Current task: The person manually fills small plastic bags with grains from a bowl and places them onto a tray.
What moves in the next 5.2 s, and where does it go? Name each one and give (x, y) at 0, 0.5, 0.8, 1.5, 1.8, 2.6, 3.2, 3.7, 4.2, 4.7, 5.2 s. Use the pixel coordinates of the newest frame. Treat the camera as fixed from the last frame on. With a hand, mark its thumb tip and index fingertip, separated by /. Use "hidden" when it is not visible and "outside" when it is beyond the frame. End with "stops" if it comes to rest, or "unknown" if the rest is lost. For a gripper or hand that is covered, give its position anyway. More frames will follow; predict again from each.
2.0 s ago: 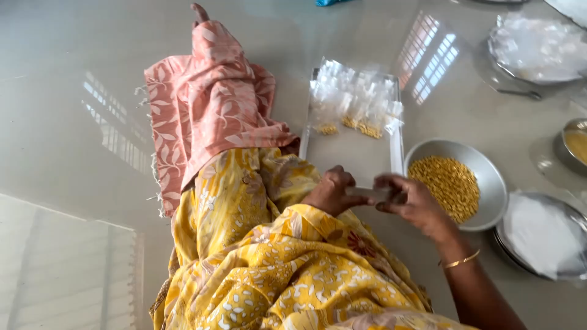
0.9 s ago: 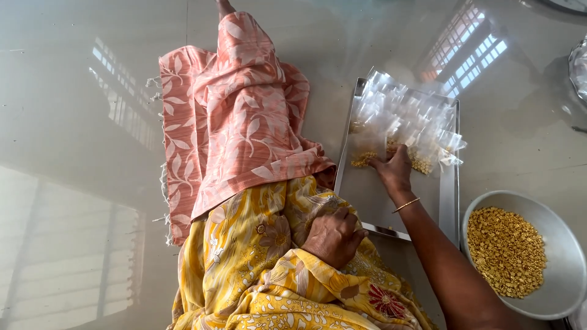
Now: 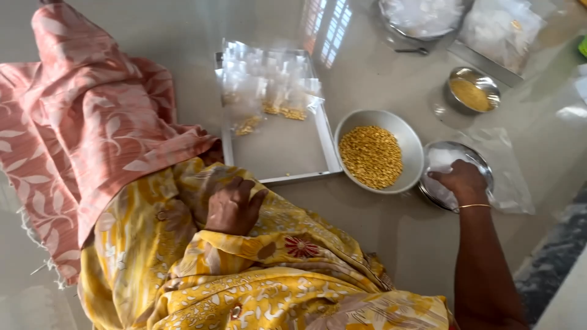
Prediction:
small clear plastic bag: hidden hidden (461, 179) (330, 184) (279, 204) (275, 206) (279, 212) (278, 203) (270, 205) (274, 212) (277, 203)
left hand: (265, 192)/(253, 187) (269, 198)/(256, 194) (272, 201)/(261, 197) (284, 195)/(274, 177) (271, 192)/(274, 191) (274, 198)/(259, 201) (298, 222)/(274, 210) (265, 207)/(276, 196) (265, 203)/(280, 192) (278, 195)/(266, 182) (283, 201)/(271, 180)
right hand: (429, 176)/(452, 169) (450, 178)/(464, 174) (453, 181)/(467, 172) (339, 172)/(339, 173) (306, 185)/(305, 186) (307, 183)/(304, 166) (279, 207)/(286, 180) (303, 192)/(298, 178) (351, 172)/(350, 164) (364, 157)/(363, 159) (291, 181)/(277, 174)

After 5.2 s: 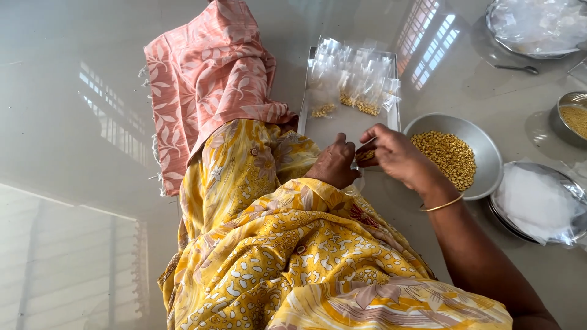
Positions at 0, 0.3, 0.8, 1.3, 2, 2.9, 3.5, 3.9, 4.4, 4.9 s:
small clear plastic bag: (356, 171) (349, 152) (357, 126) (340, 108) (324, 106) stops
small clear plastic bag: hidden hidden hidden hidden hidden (537, 202) (484, 166) (367, 164) (359, 175) (356, 182)
left hand: (357, 176)/(349, 155) (359, 160)/(338, 150) (339, 134)/(338, 113) (346, 158)/(341, 147) (335, 154)/(328, 141) (355, 163)/(345, 153) (372, 177)/(370, 172) (351, 165)/(352, 162) (363, 162)/(341, 143) (347, 168)/(344, 155)
right hand: (374, 153)/(362, 144) (377, 149)/(369, 129) (373, 136)/(369, 132) (351, 119)/(352, 120) (449, 118)/(454, 111) (535, 207)/(558, 192) (517, 161)/(513, 162) (392, 164)/(388, 162) (363, 188)/(370, 191) (362, 185)/(370, 198)

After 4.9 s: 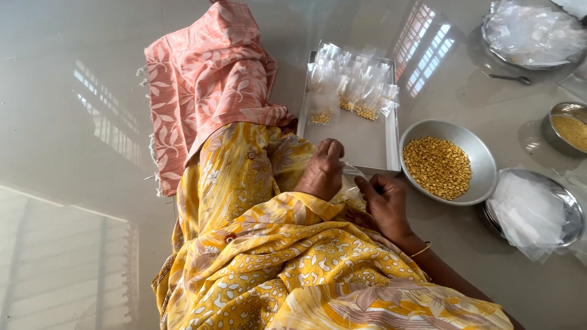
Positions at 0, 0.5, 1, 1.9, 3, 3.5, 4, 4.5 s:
small clear plastic bag: (351, 179) (354, 180) (355, 167) (349, 176) (361, 167) (348, 149) (326, 113) (320, 110)
left hand: (343, 166)/(340, 153) (341, 170)/(346, 164) (347, 169)/(342, 169) (340, 176)/(349, 170) (350, 173)/(346, 169) (351, 167)/(331, 157) (329, 166)/(317, 158) (327, 164)/(317, 158)
right hand: (357, 182)/(364, 195) (360, 185)/(354, 196) (367, 171)/(364, 183) (411, 175)/(409, 170) (383, 162)/(365, 157) (367, 149)/(364, 151) (339, 121)/(339, 122) (346, 125)/(354, 115)

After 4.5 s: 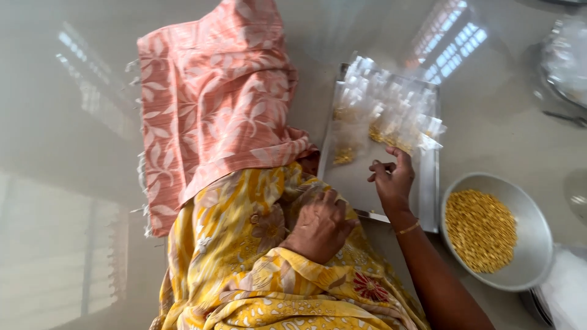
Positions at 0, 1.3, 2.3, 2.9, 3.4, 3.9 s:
small clear plastic bag: hidden (497, 242) (386, 243) (384, 243) (369, 240) (390, 253)
left hand: (354, 225)/(341, 212) (408, 264)/(401, 248) (382, 252)/(369, 244) (370, 260)/(398, 246) (362, 238)/(375, 235) (394, 254)/(390, 249)
right hand: (375, 162)/(387, 151) (534, 235)/(528, 234) (397, 249)/(394, 235) (385, 254)/(391, 231) (449, 234)/(443, 218) (462, 229)/(460, 227)

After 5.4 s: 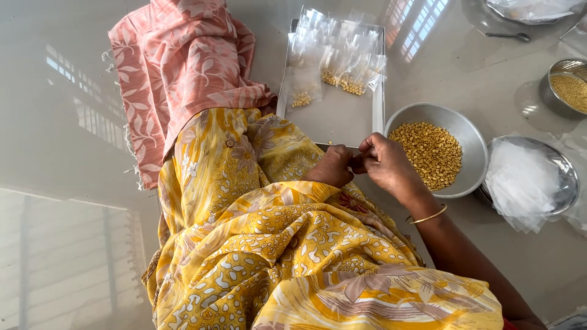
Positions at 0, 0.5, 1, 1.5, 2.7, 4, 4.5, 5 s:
small clear plastic bag: (353, 160) (355, 166) (340, 158) (322, 152) (319, 150) (354, 84) (348, 79) (345, 84)
left hand: (349, 173)/(349, 165) (348, 172)/(354, 168) (331, 154)/(334, 140) (324, 143)/(321, 144) (320, 147)/(314, 144) (302, 139)/(301, 137) (299, 144)/(304, 142) (302, 143)/(305, 142)
right hand: (367, 159)/(361, 152) (359, 171)/(348, 167) (352, 161)/(350, 157) (368, 137)/(368, 135) (346, 153)/(356, 151) (361, 98)/(360, 96) (354, 89)/(352, 88) (346, 94)/(349, 95)

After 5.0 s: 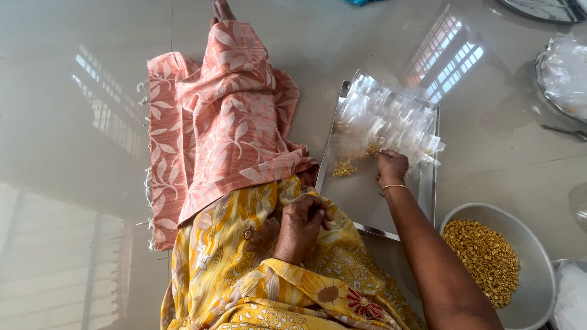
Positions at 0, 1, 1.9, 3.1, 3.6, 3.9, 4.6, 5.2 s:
small clear plastic bag: (374, 140) (353, 151) (347, 165) stops
small clear plastic bag: hidden hidden hidden hidden hidden (584, 324) (467, 265) (396, 268)
left hand: (323, 212)/(327, 211) (324, 212)/(327, 213) (398, 248)/(399, 233) (354, 242)/(351, 237) (370, 250)/(362, 244) (368, 250)/(361, 244) (414, 268)/(408, 244) (382, 262)/(381, 266)
right hand: (374, 152)/(377, 153) (360, 155)/(360, 154) (384, 210)/(363, 223) (525, 286)/(527, 284) outside (586, 328)/outside (491, 266)/(487, 262) (418, 256)/(415, 257)

